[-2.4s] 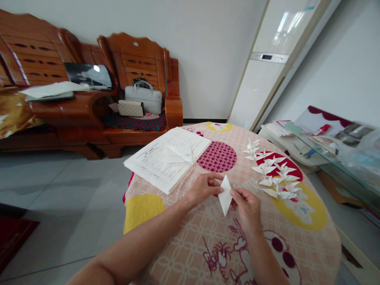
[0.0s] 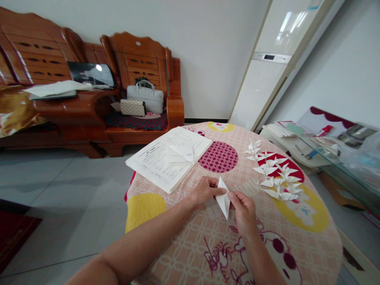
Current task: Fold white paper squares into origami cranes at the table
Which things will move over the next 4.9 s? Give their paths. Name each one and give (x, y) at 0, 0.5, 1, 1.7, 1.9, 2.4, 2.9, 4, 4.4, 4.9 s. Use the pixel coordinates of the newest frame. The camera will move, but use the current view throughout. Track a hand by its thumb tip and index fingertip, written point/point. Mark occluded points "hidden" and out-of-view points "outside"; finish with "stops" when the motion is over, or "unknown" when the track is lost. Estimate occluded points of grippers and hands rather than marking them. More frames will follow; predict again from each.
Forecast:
partly folded white origami paper: (223, 199) (220, 200) (221, 203) (218, 209) (218, 210) (225, 202) (225, 203) (220, 198) stops
left hand: (228, 192)/(222, 194) (228, 192)/(222, 194) (228, 195)/(221, 197) (227, 186)/(212, 197) (223, 181)/(212, 197) (228, 194)/(218, 199) (228, 196)/(218, 200) (218, 191)/(218, 186) (211, 194)/(216, 196) (212, 198)/(218, 202)
right hand: (229, 193)/(227, 200) (226, 196)/(224, 204) (220, 200)/(221, 207) (217, 204)/(219, 212) (218, 206)/(219, 212) (224, 199)/(223, 204) (224, 198)/(223, 203) (226, 202)/(228, 209) (231, 202)/(231, 203) (224, 204)/(220, 208)

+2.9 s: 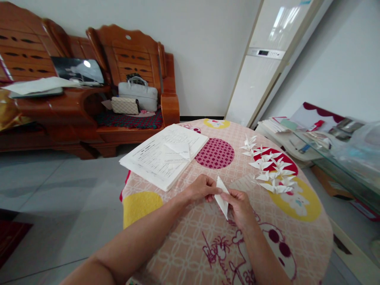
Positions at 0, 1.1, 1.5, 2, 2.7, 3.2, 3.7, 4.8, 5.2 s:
partly folded white origami paper: (222, 198) (217, 194) stops
left hand: (225, 191)/(215, 195) (215, 186)/(215, 182) (208, 190)/(213, 191) (210, 194)/(215, 198) (212, 199)/(213, 200) (213, 199)/(209, 201) (213, 198)/(211, 199) stops
right hand: (221, 193)/(220, 198) (223, 197)/(225, 204) (229, 197)/(228, 198) (221, 199)/(217, 203) stops

